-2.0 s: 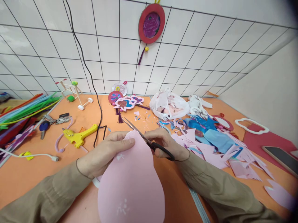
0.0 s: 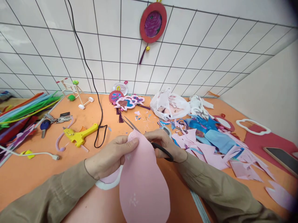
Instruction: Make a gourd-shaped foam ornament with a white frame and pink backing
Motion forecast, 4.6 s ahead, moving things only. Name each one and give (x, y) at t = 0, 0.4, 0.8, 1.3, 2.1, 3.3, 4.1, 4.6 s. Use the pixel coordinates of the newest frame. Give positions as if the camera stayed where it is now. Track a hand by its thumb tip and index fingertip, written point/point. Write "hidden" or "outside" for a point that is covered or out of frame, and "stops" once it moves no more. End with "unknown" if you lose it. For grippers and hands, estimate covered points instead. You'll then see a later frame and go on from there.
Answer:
pink gourd-shaped foam cutout: (143, 179) (144, 178) (139, 166) (134, 183) (112, 184) (127, 177) stops
black-handled scissors: (146, 138) (145, 138) (147, 132) (150, 144) (151, 143) (151, 146) stops
light pink pipe cleaner: (59, 138) (59, 138) (59, 138) (59, 138) (59, 138) (59, 142) (126, 131) (137, 138)
left hand: (141, 139)/(144, 153) (141, 138)/(142, 153) (139, 137)/(140, 149) (142, 145)/(140, 154) (116, 149)/(114, 150) (65, 140)/(60, 144) (116, 128)/(118, 132) (140, 157)/(132, 156)
right hand: (156, 157)/(145, 152) (156, 156)/(146, 152) (143, 143)/(142, 141) (149, 151)/(149, 145) (154, 144)/(152, 138) (142, 151)/(139, 150) (133, 135)/(131, 138) (142, 125)/(143, 126)

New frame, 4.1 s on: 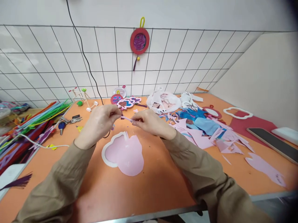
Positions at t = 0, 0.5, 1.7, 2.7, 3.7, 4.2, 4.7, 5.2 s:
light pink pipe cleaner: (127, 118) (134, 119) (132, 118) (129, 116) (132, 111) (132, 110) (132, 112) (131, 110)
left hand: (119, 115)/(120, 118) (137, 131)/(131, 133) (132, 118)/(129, 119) (123, 117)/(127, 118) (131, 113)/(128, 117) (131, 116)/(129, 116) (128, 116)/(125, 119) (125, 117)/(126, 115)
right hand: (132, 122)/(131, 125) (135, 109)/(137, 112) (134, 118)/(128, 109) (131, 117)/(135, 122) (137, 110)/(140, 116) (137, 111)/(140, 117) (137, 110)/(140, 116) (138, 109)/(141, 115)

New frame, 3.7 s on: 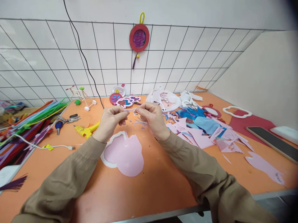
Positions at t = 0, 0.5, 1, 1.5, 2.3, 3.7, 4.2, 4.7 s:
light pink pipe cleaner: (132, 110) (131, 109) (132, 111) (130, 108) (134, 119) (133, 117) (134, 115) (135, 114)
left hand: (130, 112)/(127, 116) (131, 115)/(128, 115) (127, 115)/(124, 119) (124, 116)/(125, 114) (143, 131)/(133, 135) (139, 121)/(128, 126) (138, 117)/(134, 123) (137, 117)/(133, 123)
right hand: (136, 109)/(140, 115) (136, 110)/(140, 117) (137, 109)/(140, 115) (138, 108)/(141, 114) (133, 112)/(136, 117) (134, 114)/(128, 115) (135, 111)/(136, 114) (136, 106)/(135, 109)

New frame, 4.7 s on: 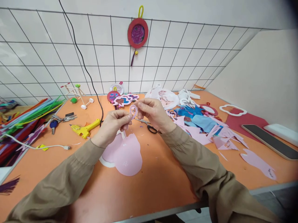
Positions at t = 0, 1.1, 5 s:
light pink pipe cleaner: (133, 113) (132, 113) (100, 88)
left hand: (136, 116)/(131, 122) (137, 116)/(131, 124) (101, 96)/(104, 97)
right hand: (135, 104)/(134, 108) (135, 104)/(133, 107) (171, 117)/(171, 117)

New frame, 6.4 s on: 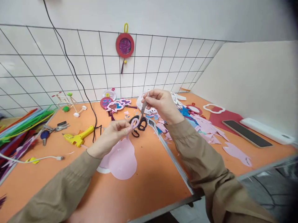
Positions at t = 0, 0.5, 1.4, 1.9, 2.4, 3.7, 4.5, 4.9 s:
black-handled scissors: (142, 115) (121, 109) (135, 99) (132, 101) (137, 101) (134, 102) (130, 116) (124, 118)
light pink pipe cleaner: (133, 126) (117, 114) (117, 112) (123, 114) (127, 117) (127, 113) (111, 107) (118, 111)
left hand: (136, 126)/(131, 134) (121, 116)/(118, 121) (119, 113)/(119, 120) (126, 116)/(124, 125) (129, 119)/(126, 129) (128, 120)/(126, 125) (114, 111)/(114, 114) (119, 116)/(121, 117)
right hand: (143, 98)/(144, 98) (125, 114)/(118, 106) (127, 111)/(129, 103) (122, 114)/(124, 104) (127, 112)/(129, 103) (125, 116)/(122, 105) (125, 123)/(117, 110) (122, 131)/(117, 113)

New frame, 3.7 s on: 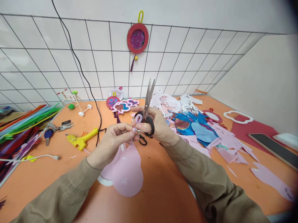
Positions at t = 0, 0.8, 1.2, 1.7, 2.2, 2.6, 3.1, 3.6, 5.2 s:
black-handled scissors: (146, 110) (139, 123) (131, 125) (131, 125) (131, 126) (131, 126) (131, 127) (131, 128) (126, 126)
light pink pipe cleaner: (137, 122) (117, 113) (125, 117) (124, 117) (124, 117) (126, 118) (124, 117) (119, 126) (118, 125)
left hand: (137, 132)/(135, 136) (121, 118)/(120, 121) (126, 124)/(129, 125) (126, 123)/(127, 124) (124, 123)/(125, 125) (125, 126)/(126, 126) (125, 125)/(126, 126) (122, 125)/(123, 127) (121, 120)/(121, 128)
right hand: (134, 127)/(130, 111) (132, 133)/(124, 115) (129, 140)/(124, 118) (129, 140)/(123, 127) (130, 140)/(123, 124) (129, 140)/(127, 129) (128, 143)/(125, 131) (128, 142)/(126, 132) (128, 137)/(126, 140)

